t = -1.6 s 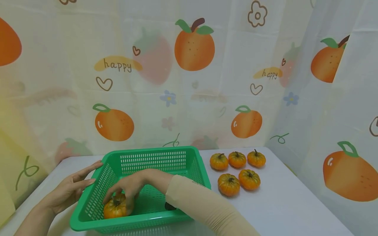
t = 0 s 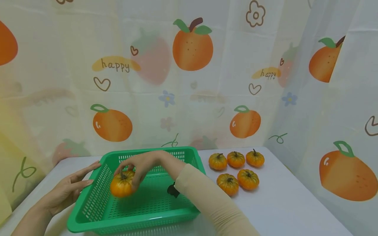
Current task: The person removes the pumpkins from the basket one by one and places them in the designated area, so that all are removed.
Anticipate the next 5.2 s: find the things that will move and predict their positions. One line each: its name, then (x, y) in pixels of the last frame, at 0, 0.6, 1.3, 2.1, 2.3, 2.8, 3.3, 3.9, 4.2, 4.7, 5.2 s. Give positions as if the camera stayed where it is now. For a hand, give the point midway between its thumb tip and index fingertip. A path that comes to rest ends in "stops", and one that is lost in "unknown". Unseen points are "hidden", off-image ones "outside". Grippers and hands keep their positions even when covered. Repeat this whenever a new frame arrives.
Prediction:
small orange pumpkin: (123, 184) (138, 156) (171, 142) (208, 144) (216, 146) (236, 152) (250, 158) (263, 166) (267, 171) (269, 175) (268, 175)
right hand: (121, 182) (136, 154) (167, 140) (205, 144) (214, 145) (232, 151) (246, 156) (260, 164) (263, 168) (265, 172) (265, 173)

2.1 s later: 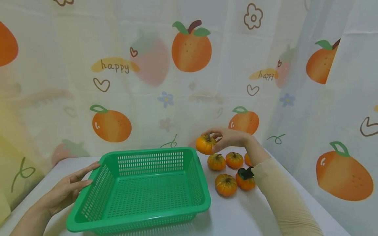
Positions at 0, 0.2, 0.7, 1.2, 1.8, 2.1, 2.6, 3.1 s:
small orange pumpkin: (206, 144) (215, 146) (234, 152) (248, 158) (261, 166) (265, 171) (267, 175) (266, 175)
right hand: (203, 144) (212, 146) (230, 151) (244, 156) (258, 164) (261, 168) (263, 172) (263, 173)

